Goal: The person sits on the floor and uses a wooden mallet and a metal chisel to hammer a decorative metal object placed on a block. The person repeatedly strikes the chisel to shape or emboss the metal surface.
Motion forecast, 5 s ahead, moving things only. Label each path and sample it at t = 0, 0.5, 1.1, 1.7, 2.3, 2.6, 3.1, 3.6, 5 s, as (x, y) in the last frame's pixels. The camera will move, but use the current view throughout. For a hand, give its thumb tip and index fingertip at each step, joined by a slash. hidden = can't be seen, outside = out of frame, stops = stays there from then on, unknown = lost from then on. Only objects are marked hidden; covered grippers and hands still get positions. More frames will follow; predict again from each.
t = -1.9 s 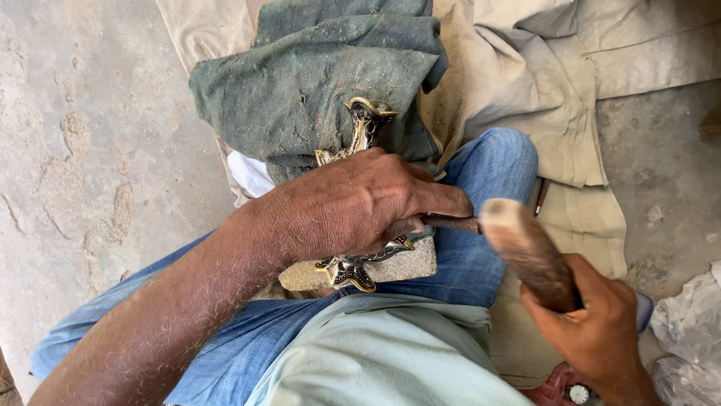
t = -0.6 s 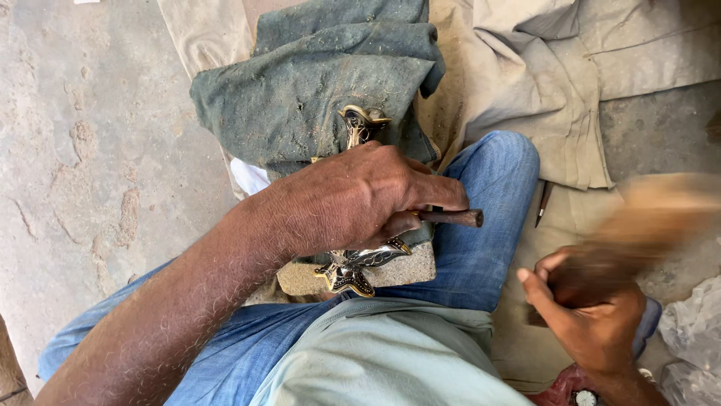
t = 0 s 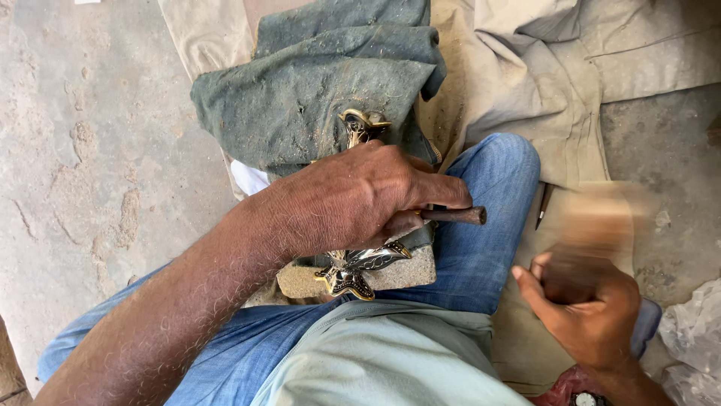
wooden mallet: (588, 248) (619, 237) (632, 247) (627, 248) (650, 251) (543, 235) (645, 236) (560, 240) (560, 230)
metal chisel: (451, 214) (453, 212) (451, 214) (451, 212) (451, 210) (453, 207) (452, 209) (460, 205) (449, 190)
left hand: (430, 228)/(477, 209) (433, 225)/(478, 210) (431, 221)/(477, 209) (426, 220)/(479, 207) (425, 218)/(478, 204) (426, 221)/(477, 201) (424, 222)/(476, 197) (424, 218)/(482, 198) (425, 186)/(485, 175)
right hand: (527, 273)/(545, 279) (526, 267)/(548, 277) (524, 262)/(548, 257) (531, 262)/(556, 251) (535, 262)/(558, 252) (535, 264)/(557, 256) (541, 263)/(561, 252) (539, 267)/(559, 248) (519, 267)/(536, 257)

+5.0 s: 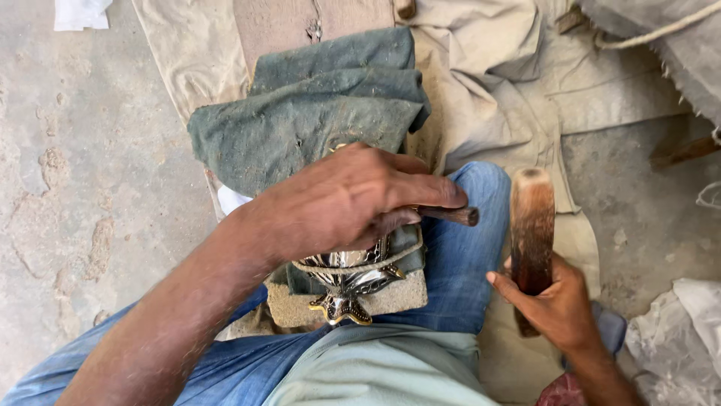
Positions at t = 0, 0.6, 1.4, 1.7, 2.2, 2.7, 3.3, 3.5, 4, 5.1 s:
wooden mallet: (532, 246) (628, 204) (670, 211) (564, 210) (708, 230) (577, 202) (688, 159) (715, 203) (609, 174) (661, 152)
metal chisel: (445, 213) (434, 187) (442, 201) (440, 196) (434, 187) stops
left hand: (422, 210)/(477, 200) (421, 207)/(450, 168) (426, 218)/(469, 186) (421, 217)/(451, 182) (414, 217)/(440, 178) (412, 213)/(446, 170) (411, 217)/(444, 175) (411, 217)/(441, 174) (411, 216)/(440, 179) (411, 216)/(451, 170)
right hand: (498, 281)/(512, 271) (536, 269)/(557, 241) (586, 244)/(607, 233) (598, 243)/(609, 210) (624, 215)/(655, 186) (630, 239)/(641, 197) (630, 228)/(649, 198) (622, 216)/(641, 185) (621, 229)/(642, 187) (615, 232)/(637, 202)

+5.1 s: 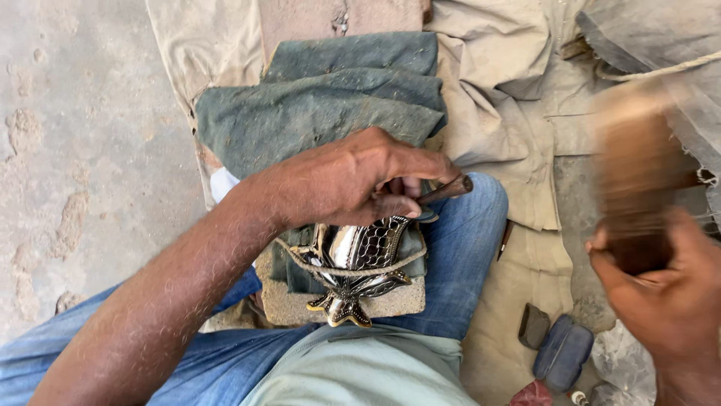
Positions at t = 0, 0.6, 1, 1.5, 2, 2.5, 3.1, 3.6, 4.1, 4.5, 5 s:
wooden mallet: (636, 180) (523, 210) (471, 245) (470, 244) (478, 241) (602, 231) (625, 196) (461, 273) (438, 333) (438, 333) (452, 289)
metal chisel: (444, 192) (437, 188) (315, 201) (302, 292) (373, 198) (446, 176) (448, 190) (339, 203) (323, 267) (341, 289) (344, 258)
decorative metal vase: (355, 237) (355, 237) (355, 237) (355, 237) (355, 237) (355, 237) (355, 237) (355, 237) (352, 245) (340, 243) (351, 251)
thin rope: (359, 272) (359, 272) (359, 272) (359, 272) (359, 272) (359, 272) (359, 272) (359, 272) (359, 272) (370, 300) (389, 305)
left hand: (424, 218)/(466, 178) (426, 205)/(465, 179) (324, 234)/(325, 220) (319, 314)/(315, 302) (384, 225)/(389, 198) (435, 201)/(460, 162) (439, 201)/(459, 176) (345, 233)/(352, 201) (301, 287)/(311, 263) (300, 315)/(318, 279) (358, 286)/(362, 258)
right hand: (593, 247)/(614, 222) (534, 265)/(539, 237) (459, 292)/(466, 274) (459, 292)/(461, 262) (462, 288)/(466, 260) (513, 279)/(535, 245) (542, 243)/(555, 239) (451, 309)/(467, 263) (432, 296)/(435, 266) (414, 288)/(414, 280) (443, 313)/(461, 254)

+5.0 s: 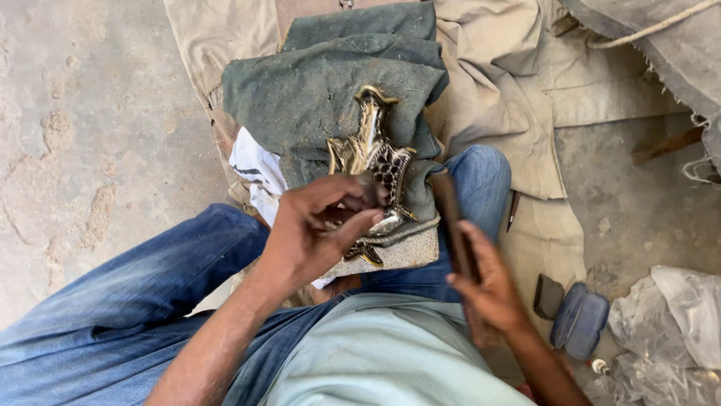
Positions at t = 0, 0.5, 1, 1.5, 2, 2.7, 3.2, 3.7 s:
wooden mallet: (462, 254) (621, 219) (642, 132) (527, 178) (616, 126) (515, 174) (628, 127) (513, 179)
metal chisel: (364, 192) (426, 165) (438, 172) (436, 175) (432, 173) (421, 174) (424, 170) (417, 179)
left hand: (377, 219)/(381, 192) (418, 190)/(432, 146) (420, 194)/(436, 158) (420, 194)/(440, 156) (416, 195)/(435, 157) (414, 194)/(428, 153) (408, 197)/(423, 156) (408, 201)/(421, 160)
right hand: (454, 275)/(470, 218) (528, 261)/(550, 223) (563, 204)/(569, 173) (563, 205)/(575, 174) (552, 199)/(556, 166) (559, 206)/(564, 169) stops

